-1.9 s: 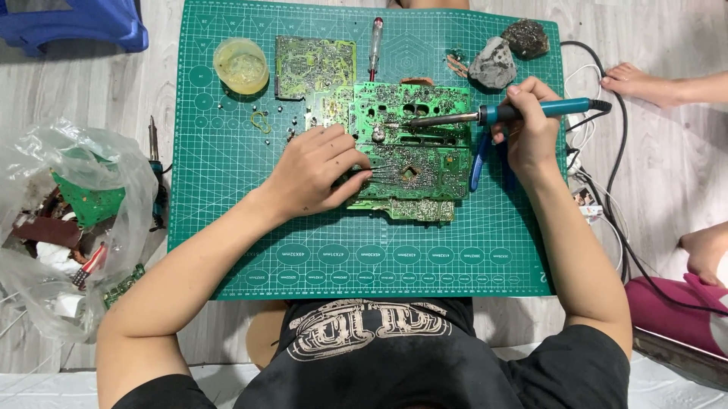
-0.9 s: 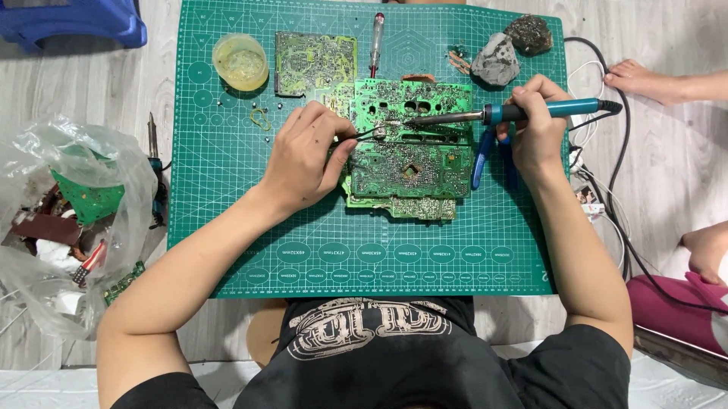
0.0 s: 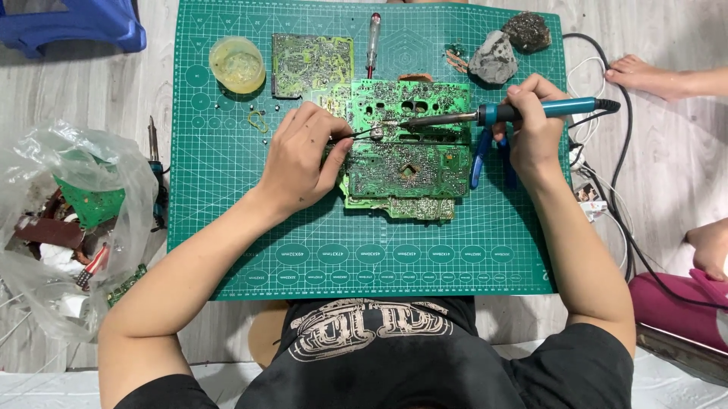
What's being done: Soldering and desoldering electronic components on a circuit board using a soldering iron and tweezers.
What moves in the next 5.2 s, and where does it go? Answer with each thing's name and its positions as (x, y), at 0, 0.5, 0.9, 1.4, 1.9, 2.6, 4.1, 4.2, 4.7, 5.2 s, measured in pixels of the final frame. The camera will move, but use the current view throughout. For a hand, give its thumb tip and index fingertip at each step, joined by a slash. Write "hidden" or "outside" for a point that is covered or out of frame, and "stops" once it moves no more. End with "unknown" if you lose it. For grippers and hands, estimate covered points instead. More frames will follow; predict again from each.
black tweezers: (349, 136) (349, 137) (347, 137) (344, 134) (340, 130) (347, 135) (362, 152) stops
small round metal component: (377, 132) (377, 132) (377, 132) (377, 132) (377, 132) (377, 135) (390, 142) stops
left hand: (348, 140)/(346, 134) (349, 138)/(347, 134) (345, 137)/(347, 134) (345, 134)/(346, 132) (342, 128)/(340, 130) (349, 134)/(347, 134) (364, 153)/(364, 150) stops
right hand: (515, 89)/(518, 106) (518, 87)/(520, 104) (513, 86)/(514, 105) (512, 85)/(512, 105) (511, 84)/(510, 105) (508, 84)/(507, 105) (498, 89)/(496, 109) stops

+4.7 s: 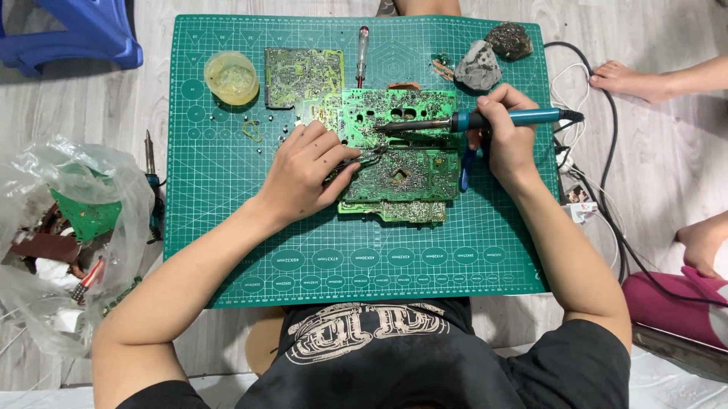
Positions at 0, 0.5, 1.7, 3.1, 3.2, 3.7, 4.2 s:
black tweezers: (353, 159) (351, 156) (356, 142) (339, 143) (337, 138) (331, 134) (327, 127)
small round metal component: (381, 149) (379, 147) (375, 141) (375, 141) (375, 141) (363, 126) (363, 125)
left hand: (358, 160)/(355, 156) (354, 158)/(354, 153) (353, 143)/(355, 137) (344, 139)/(342, 142) (340, 134)/(338, 138) (336, 130)/(335, 132) (332, 126)/(329, 127)
right hand: (483, 97)/(481, 116) (480, 96)/(479, 115) (484, 95)/(487, 110) stops

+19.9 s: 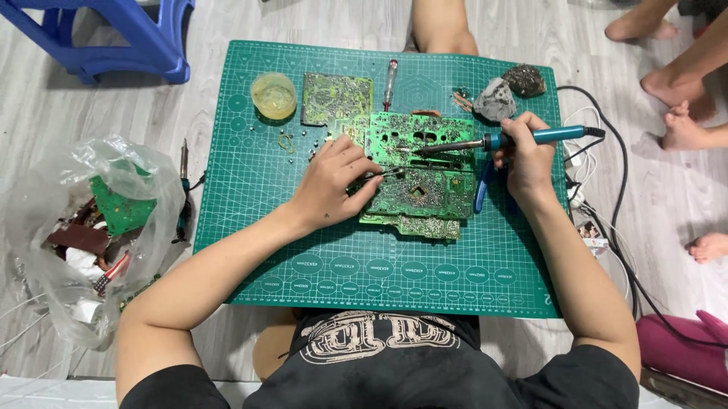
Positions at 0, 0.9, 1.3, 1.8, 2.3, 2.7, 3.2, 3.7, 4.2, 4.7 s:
teal-handled soldering iron: (502, 140) (498, 140) (499, 142) (503, 143) (502, 143) (502, 143) (501, 145) (491, 152) stops
black tweezers: (375, 175) (375, 173) (374, 165) (376, 165) (371, 173) (378, 177) (369, 157) stops
small round metal component: (399, 174) (396, 178) (396, 178) (396, 178) (396, 178) (402, 184) (394, 161) stops
left hand: (380, 174)/(379, 173) (380, 173)/(381, 170) (377, 169)/(383, 163) (373, 163)/(377, 162) (372, 164)/(371, 167) (382, 173)/(379, 174) (372, 152)/(372, 155) (368, 148)/(370, 150) (371, 153)/(373, 156) (370, 154)/(373, 151)
right hand: (506, 119)/(510, 139) (504, 119)/(509, 139) (504, 120)/(509, 139) (506, 121)/(511, 141) (507, 121)/(511, 140) (507, 122)/(510, 139) (507, 123)/(510, 141) (505, 129)/(502, 145) stops

